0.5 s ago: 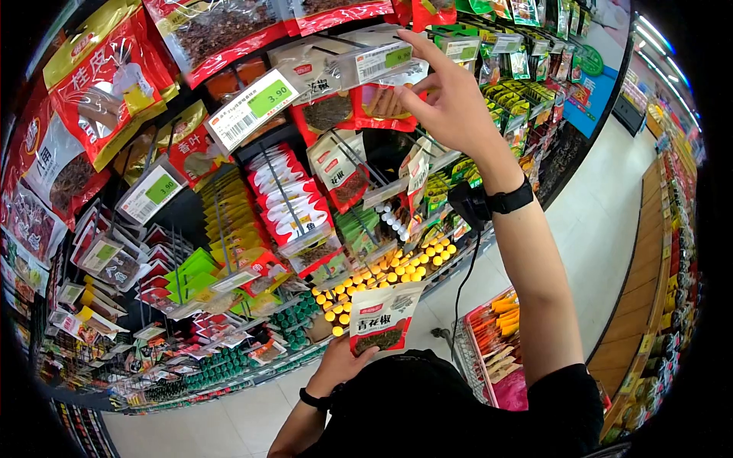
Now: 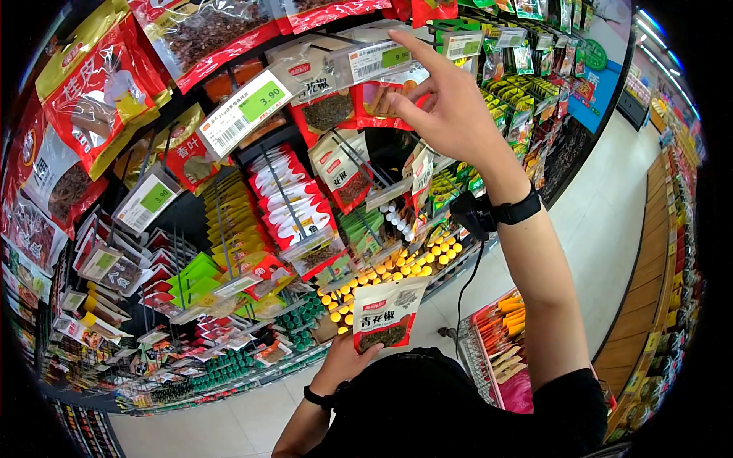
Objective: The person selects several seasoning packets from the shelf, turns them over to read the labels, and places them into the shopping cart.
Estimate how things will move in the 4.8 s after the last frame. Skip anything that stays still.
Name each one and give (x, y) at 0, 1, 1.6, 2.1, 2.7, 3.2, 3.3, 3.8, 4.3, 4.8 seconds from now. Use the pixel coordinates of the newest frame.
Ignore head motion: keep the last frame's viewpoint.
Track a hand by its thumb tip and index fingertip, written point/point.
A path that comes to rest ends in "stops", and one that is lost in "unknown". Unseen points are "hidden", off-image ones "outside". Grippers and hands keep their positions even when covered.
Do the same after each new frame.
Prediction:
red and white green peppercorn packet: (387, 315) (374, 306) (422, 268) (438, 259) (451, 254) (447, 257) (447, 256) (451, 258) (453, 264) (445, 296)
left hand: (382, 346)/(377, 332) (380, 339)/(376, 325) (424, 330)/(412, 289) (383, 235)/(373, 220) (371, 207)/(379, 219) (372, 208)/(382, 222) (371, 209)/(382, 223) (372, 210)/(382, 222) (375, 215)/(381, 224) (451, 335)/(441, 286)
right hand: (398, 98)/(396, 42) (439, 155)/(449, 120) (420, 330)/(416, 280) (464, 274)/(454, 260) (477, 270)/(466, 255) (476, 272)/(465, 258) (477, 271)/(466, 257) (478, 273)/(467, 259) (478, 281)/(468, 264) (447, 322)/(441, 312)

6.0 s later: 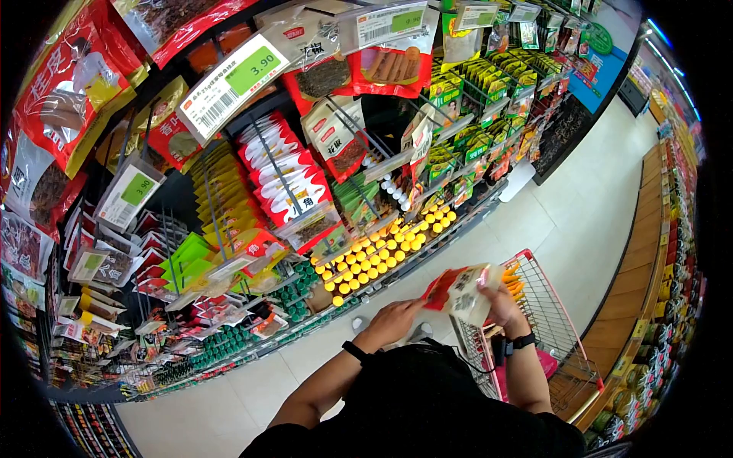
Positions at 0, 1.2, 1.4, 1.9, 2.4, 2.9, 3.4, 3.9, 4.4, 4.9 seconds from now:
red and white green peppercorn packet: (462, 291) (536, 301) (541, 306) (530, 331) (515, 360) (513, 348) (503, 346) (498, 338) (508, 336) (508, 336)
left hand: (412, 318)/(424, 300) (468, 337)/(463, 333) (475, 336)/(471, 333) (471, 330)/(467, 327) (477, 335)/(473, 330) (478, 337)/(475, 331) (474, 338)/(472, 333) (461, 340)/(457, 336) (432, 334)/(428, 334) (360, 334)/(360, 336)
right hand: (479, 289)/(475, 277) (538, 292)/(535, 285) (540, 303)/(539, 295) (531, 333)/(531, 324) (523, 357)/(522, 351) (517, 350)/(516, 344) (506, 347)/(508, 347) (503, 338)/(508, 335) (517, 319)/(528, 311) (495, 220)/(503, 193)

